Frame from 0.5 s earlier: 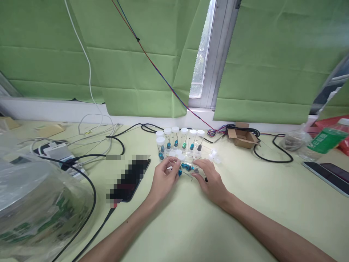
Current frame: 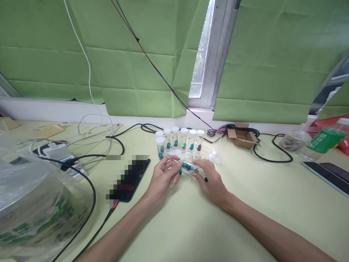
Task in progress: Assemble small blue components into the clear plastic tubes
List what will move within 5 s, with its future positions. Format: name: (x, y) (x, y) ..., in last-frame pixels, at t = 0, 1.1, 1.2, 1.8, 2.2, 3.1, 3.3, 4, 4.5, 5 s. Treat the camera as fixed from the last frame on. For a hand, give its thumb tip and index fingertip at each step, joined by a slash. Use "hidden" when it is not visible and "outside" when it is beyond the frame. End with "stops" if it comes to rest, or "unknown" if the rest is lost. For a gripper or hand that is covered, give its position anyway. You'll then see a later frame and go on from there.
clear plastic tube with blue components: (189, 167) (189, 168) (189, 168) (189, 168) (189, 168) (191, 170) (193, 171) (188, 175) stops
left hand: (182, 162)/(180, 160) (182, 161)/(181, 162) (182, 162)/(181, 163) (181, 161)/(181, 163) (180, 160)/(180, 161) (183, 162)/(184, 161) (187, 169)/(183, 153) (189, 177)/(182, 155) (189, 177)/(184, 156) (190, 176)/(187, 159)
right hand: (195, 173)/(192, 164) (196, 173)/(193, 164) (196, 173)/(193, 164) (196, 173)/(192, 165) (196, 175)/(192, 165) (194, 178)/(192, 166) (195, 179)/(197, 166) (190, 184)/(192, 165) stops

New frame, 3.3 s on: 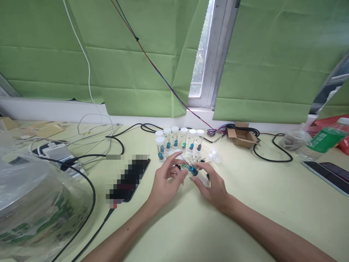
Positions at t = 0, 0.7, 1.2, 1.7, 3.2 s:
left hand: (186, 169)/(182, 153) (189, 177)/(182, 155) (189, 177)/(184, 156) (189, 176)/(187, 159) (188, 176)/(186, 169)
right hand: (195, 178)/(197, 165) (190, 184)/(192, 165) (188, 185)/(188, 165) stops

